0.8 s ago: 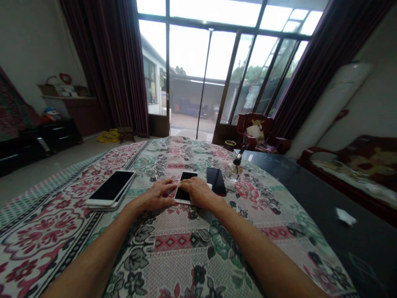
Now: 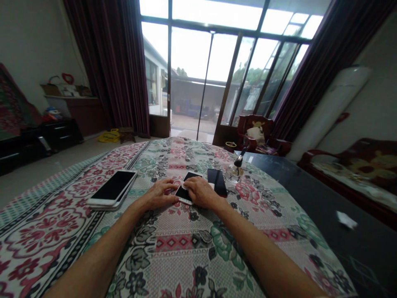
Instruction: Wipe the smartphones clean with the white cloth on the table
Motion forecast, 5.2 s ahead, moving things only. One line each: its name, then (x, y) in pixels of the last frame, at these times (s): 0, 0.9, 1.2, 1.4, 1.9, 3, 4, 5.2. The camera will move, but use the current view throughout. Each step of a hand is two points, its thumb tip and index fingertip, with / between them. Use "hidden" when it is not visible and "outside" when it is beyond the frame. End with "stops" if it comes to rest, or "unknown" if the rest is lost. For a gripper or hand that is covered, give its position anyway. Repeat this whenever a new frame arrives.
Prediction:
small white cloth: (211, 186) (207, 188) (207, 196) (209, 198) (211, 185) (211, 195) (211, 180) (209, 191)
right hand: (189, 190)/(184, 189) (184, 185)/(183, 187) (182, 191)/(181, 192) (182, 192)/(180, 194) (191, 178)/(188, 181) (187, 186)/(184, 189) (191, 172)/(190, 175) (185, 185)/(182, 188)

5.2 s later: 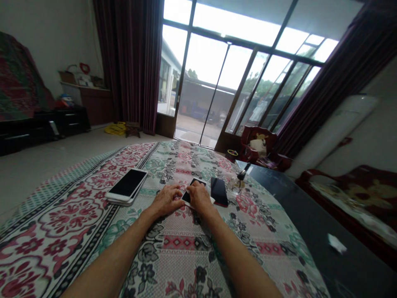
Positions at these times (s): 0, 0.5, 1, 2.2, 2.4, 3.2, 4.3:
small white cloth: (212, 199) (214, 188) (212, 189) (215, 209) (216, 212) (192, 192) (216, 190)
right hand: (190, 191)/(187, 193) (198, 179)/(194, 180) (196, 181)/(192, 183) (192, 203)/(186, 199) (194, 204)/(189, 201) (196, 194)/(190, 192) (198, 180)/(196, 183)

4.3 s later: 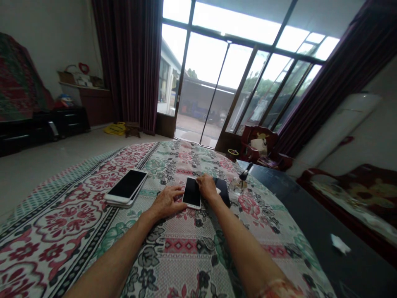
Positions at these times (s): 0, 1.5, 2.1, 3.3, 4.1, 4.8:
small white cloth: (218, 190) (214, 197) (212, 187) (212, 193) (212, 197) (190, 202)
right hand: (200, 180)/(198, 183) (192, 188)/(190, 192) (193, 180)/(191, 183) (188, 190)/(186, 193) (189, 201)/(184, 203) (197, 202)/(189, 205)

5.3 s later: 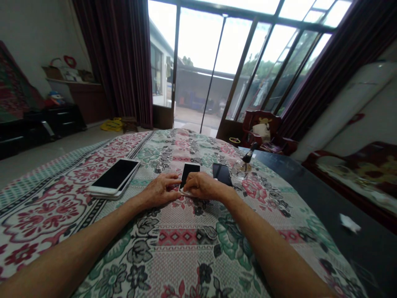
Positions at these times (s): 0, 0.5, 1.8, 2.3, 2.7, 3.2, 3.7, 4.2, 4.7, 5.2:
small white cloth: (183, 190) (183, 190) (194, 189) (195, 181) (188, 180) (186, 179) (186, 183) (185, 177) (185, 180) (187, 167)
right hand: (191, 189)/(184, 194) (191, 189)/(185, 195) (201, 188)/(195, 191) (200, 182)/(196, 186) (192, 182)/(192, 187) (194, 183)/(190, 186) (194, 189)/(191, 192) (192, 181)/(186, 180) (194, 188)/(189, 190) (191, 172)/(188, 174)

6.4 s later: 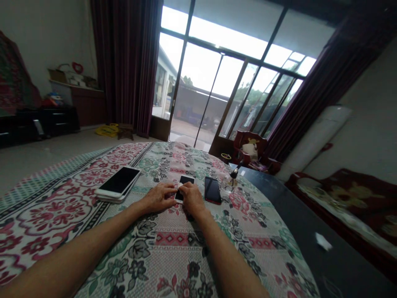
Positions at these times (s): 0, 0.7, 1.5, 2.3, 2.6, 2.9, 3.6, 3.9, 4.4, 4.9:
small white cloth: (180, 188) (182, 192) (183, 192) (185, 190) (184, 190) (189, 183) (188, 178) (184, 184) (181, 192) (181, 178)
right hand: (182, 191)/(178, 192) (186, 196)/(180, 197) (189, 194)/(183, 198) (191, 194)/(184, 193) (190, 195)/(182, 194) (193, 188)/(187, 186) (192, 185)/(186, 184) (191, 192)/(181, 189) (187, 198)/(179, 201) (186, 181)/(181, 185)

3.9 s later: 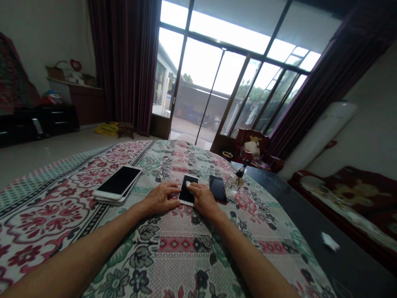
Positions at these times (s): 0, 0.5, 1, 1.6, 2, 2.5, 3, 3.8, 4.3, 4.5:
small white cloth: (188, 184) (186, 193) (185, 177) (183, 178) (183, 185) (180, 189) (192, 180) (192, 179) (183, 178) (193, 176)
right hand: (196, 193)/(185, 190) (192, 199)/(183, 202) (190, 181)/(185, 185) (188, 182)/(183, 184) (189, 192)/(182, 194) (188, 194)/(181, 198) (197, 186)/(192, 186) (196, 186)/(191, 186) (188, 181)/(184, 184) (196, 180)/(191, 182)

